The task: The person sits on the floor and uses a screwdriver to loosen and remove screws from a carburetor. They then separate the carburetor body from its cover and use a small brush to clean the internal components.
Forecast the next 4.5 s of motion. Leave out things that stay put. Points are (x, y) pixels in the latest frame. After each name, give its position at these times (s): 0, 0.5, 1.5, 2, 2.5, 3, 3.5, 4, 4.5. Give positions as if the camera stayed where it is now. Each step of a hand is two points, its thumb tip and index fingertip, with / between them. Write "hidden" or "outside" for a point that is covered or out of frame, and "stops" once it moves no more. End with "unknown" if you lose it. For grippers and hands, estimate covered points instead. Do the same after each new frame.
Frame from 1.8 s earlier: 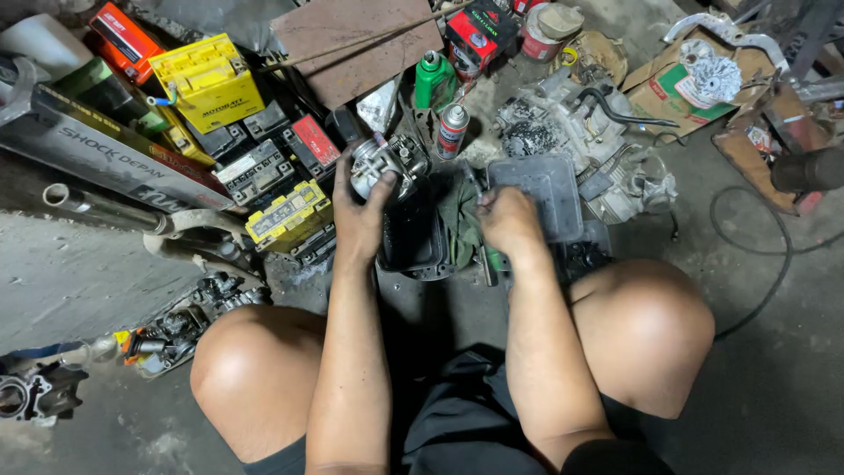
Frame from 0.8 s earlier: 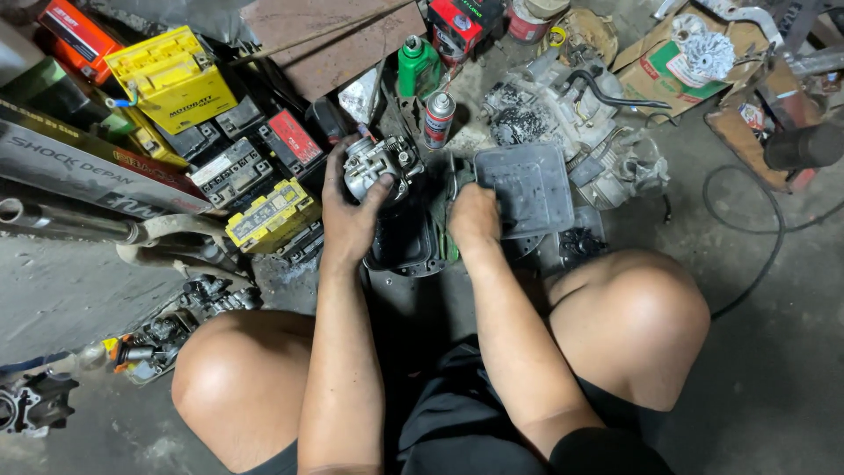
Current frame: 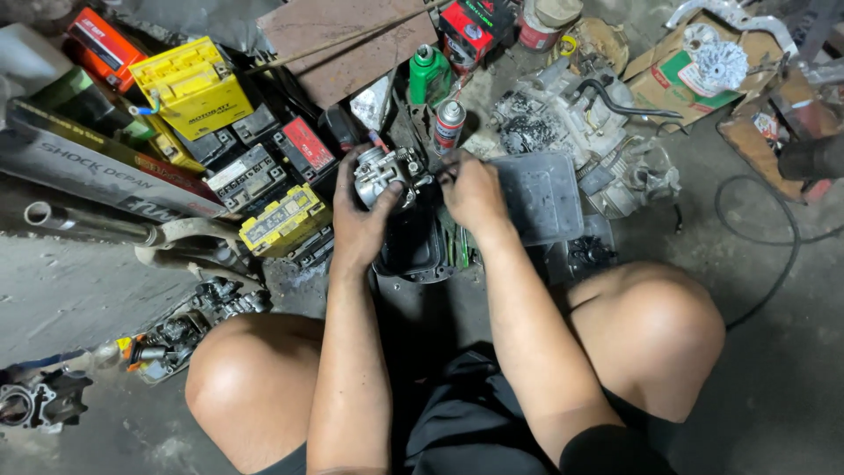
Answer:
silver metal carburetor: (389, 175) (385, 177) (383, 179) (386, 182) (384, 181) (378, 166) (373, 175) (427, 211) (414, 211)
black and red screwdriver: hidden hidden (440, 202) (447, 191) (472, 169) (457, 170) (503, 155) (623, 145) (482, 153)
left hand: (408, 186)/(371, 150) (400, 183)/(366, 150) (393, 172)/(367, 155) (398, 178)/(372, 159) (399, 175)/(376, 157) (385, 165)/(351, 147) (389, 182)/(356, 148) (461, 245)/(415, 172) (447, 232)/(409, 163)
right hand: (443, 177)/(441, 168) (431, 203)/(428, 183) (436, 188)/(444, 186) (451, 169)/(452, 166) (502, 118)/(491, 121) (500, 134)/(481, 139) (539, 128)/(516, 125) (689, 174)/(649, 97) (490, 186)/(453, 124)

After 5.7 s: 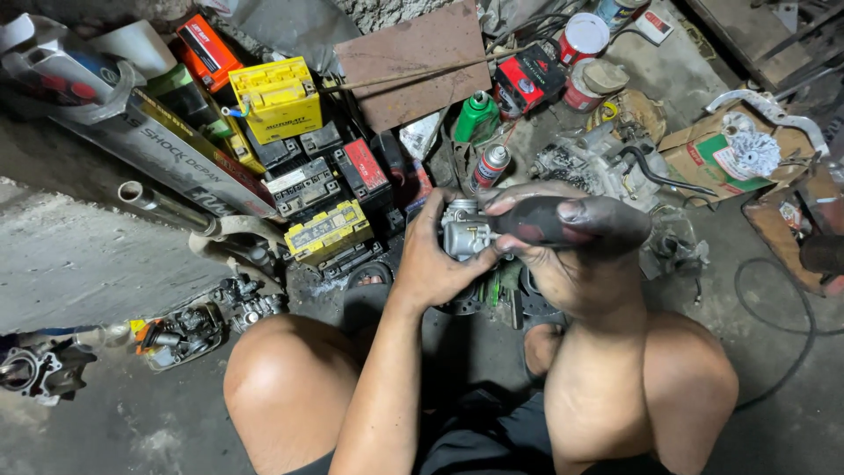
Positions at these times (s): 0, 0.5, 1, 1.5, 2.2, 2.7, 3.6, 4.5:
silver metal carburetor: (467, 231) (480, 235) (497, 243) (494, 242) (497, 246) (502, 249) (504, 251) (509, 256)
black and red screwdriver: (541, 222) (558, 227) (584, 254) (585, 249) (596, 251) (595, 266) (606, 253) (610, 266)
left hand: (507, 245)/(466, 209) (512, 255)/(473, 207) (531, 266)/(487, 206) (524, 270)/(488, 209) (530, 272)/(491, 211) (536, 280)/(499, 216) (532, 275)/(495, 222) (536, 285)/(497, 222)
right hand: (504, 240)/(569, 217) (529, 236)/(601, 215) (567, 247)/(616, 241) (569, 231)/(593, 227) (535, 217)/(542, 213) (617, 239)/(625, 224) (689, 312)/(591, 250) (615, 236)/(621, 229)

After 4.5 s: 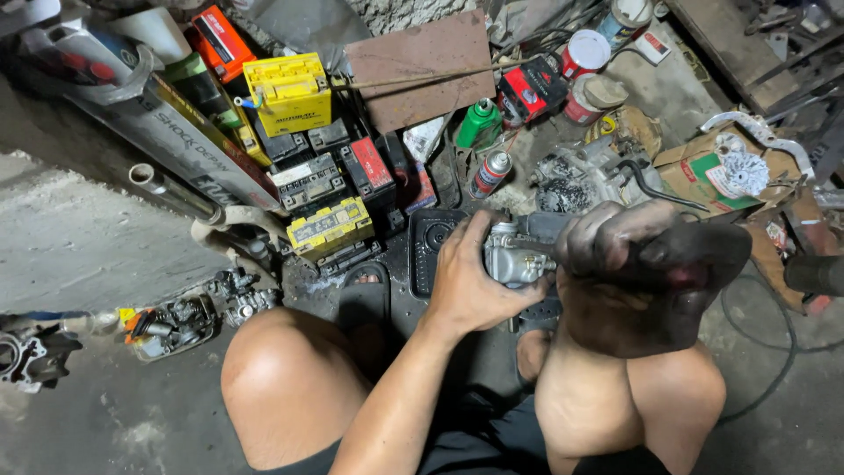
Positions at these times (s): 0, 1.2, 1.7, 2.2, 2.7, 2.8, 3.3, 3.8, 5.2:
silver metal carburetor: (517, 256) (505, 248) (493, 244) (482, 242) (464, 230) (463, 231) (455, 230) (458, 231) (465, 236)
black and red screwdriver: (626, 264) (614, 245) (576, 229) (541, 207) (506, 184) (509, 190) (498, 213) (510, 207) (519, 222)
left hand: (543, 285)/(507, 222) (536, 270)/(498, 224) (525, 260)/(487, 221) (511, 257)/(473, 218) (489, 244)/(452, 198) (490, 244)/(454, 198) (484, 241)/(448, 206) (490, 243)/(454, 210) (498, 251)/(460, 215)
right hand: (634, 235)/(638, 230) (727, 316)/(695, 189) (615, 253)/(626, 203) (574, 226)/(583, 197) (515, 212)/(525, 153) (504, 223)/(522, 168) (480, 235)/(519, 181) (477, 213)/(520, 174) (501, 233)/(544, 196)

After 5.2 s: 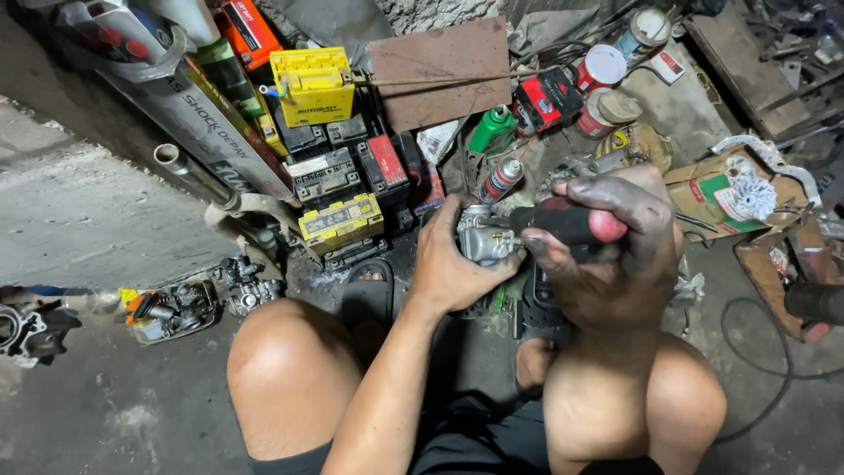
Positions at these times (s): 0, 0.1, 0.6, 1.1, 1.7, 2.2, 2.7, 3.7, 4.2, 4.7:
silver metal carburetor: (485, 236) (484, 235) (485, 232) (491, 235) (492, 236) (490, 235) (493, 240) (499, 236) stops
black and red screwdriver: (554, 222) (554, 214) (554, 215) (558, 214) (569, 213) (567, 212) (559, 230) (589, 229) (621, 204) (532, 195)
left hand: (518, 253)/(482, 215) (516, 253)/(477, 215) (514, 251)/(478, 212) (519, 255)/(481, 214) (520, 257)/(480, 215) (515, 255)/(479, 213) (523, 259)/(486, 214) (528, 256)/(488, 213) (531, 271)/(497, 203) (527, 275)/(493, 211)
right hand: (534, 232)/(580, 197) (544, 226)/(592, 175) (539, 234)/(601, 184) (544, 223)/(592, 197) (570, 228)/(615, 173) (551, 225)/(610, 168) (526, 250)/(597, 219) (565, 246)/(582, 194) (572, 200)/(605, 184) (513, 229)/(532, 197)

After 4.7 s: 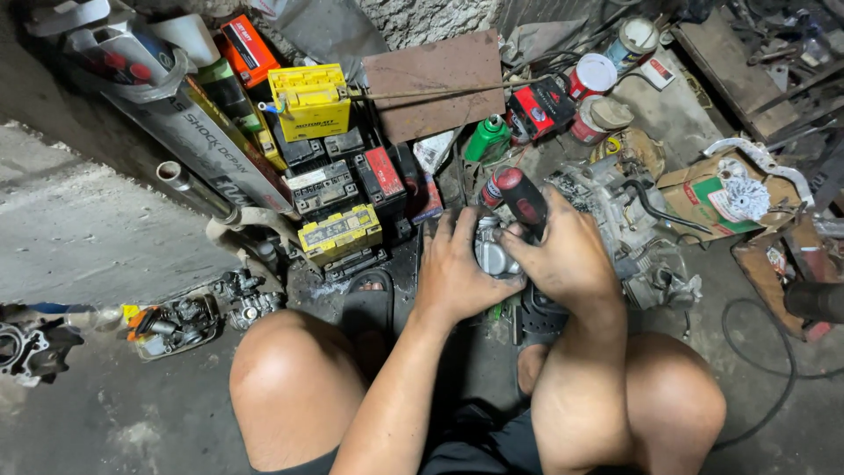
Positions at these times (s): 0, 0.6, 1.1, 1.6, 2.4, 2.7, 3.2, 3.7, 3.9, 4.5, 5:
black and red screwdriver: (524, 202) (535, 199) (551, 199) (621, 248) (588, 233) (588, 223) (581, 230) (580, 225) (580, 230) (591, 224) (591, 225)
right hand: (506, 235)/(523, 204) (511, 240)/(526, 216) (511, 221)/(527, 220) (627, 228)/(588, 248) (548, 239)/(581, 204) (551, 218)/(663, 204) (562, 239)/(651, 228) (567, 235)/(631, 209) (546, 258)/(636, 209) (570, 224)/(652, 187) (571, 226)/(670, 178)

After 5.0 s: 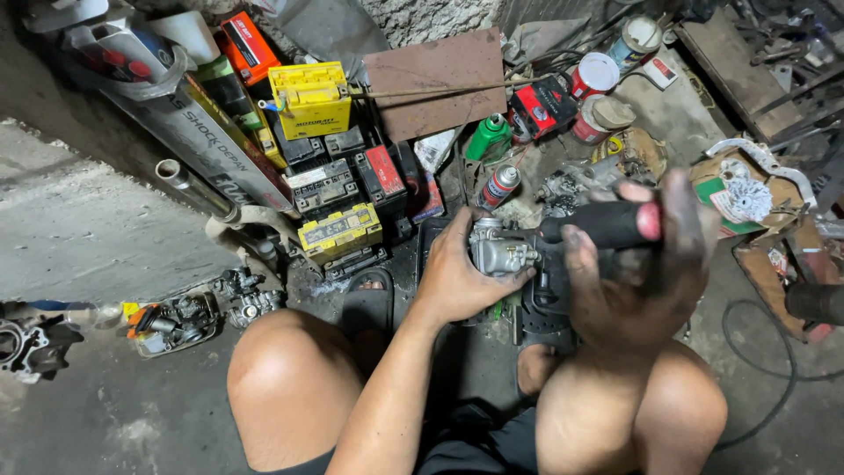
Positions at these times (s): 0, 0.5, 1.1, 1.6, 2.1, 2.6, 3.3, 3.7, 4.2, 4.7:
black and red screwdriver: (593, 226) (596, 227) (586, 234) (605, 222) (604, 214) (579, 238) (596, 236) (625, 220) (544, 217) (545, 213)
right hand: (573, 227)/(674, 179) (601, 241)/(683, 174) (567, 236)/(626, 202) (592, 220)/(690, 171) (594, 227)/(702, 187) (552, 244)/(616, 230) (599, 254)/(652, 211) (624, 237)/(616, 186) (522, 244)/(535, 226) (511, 243)/(525, 237)

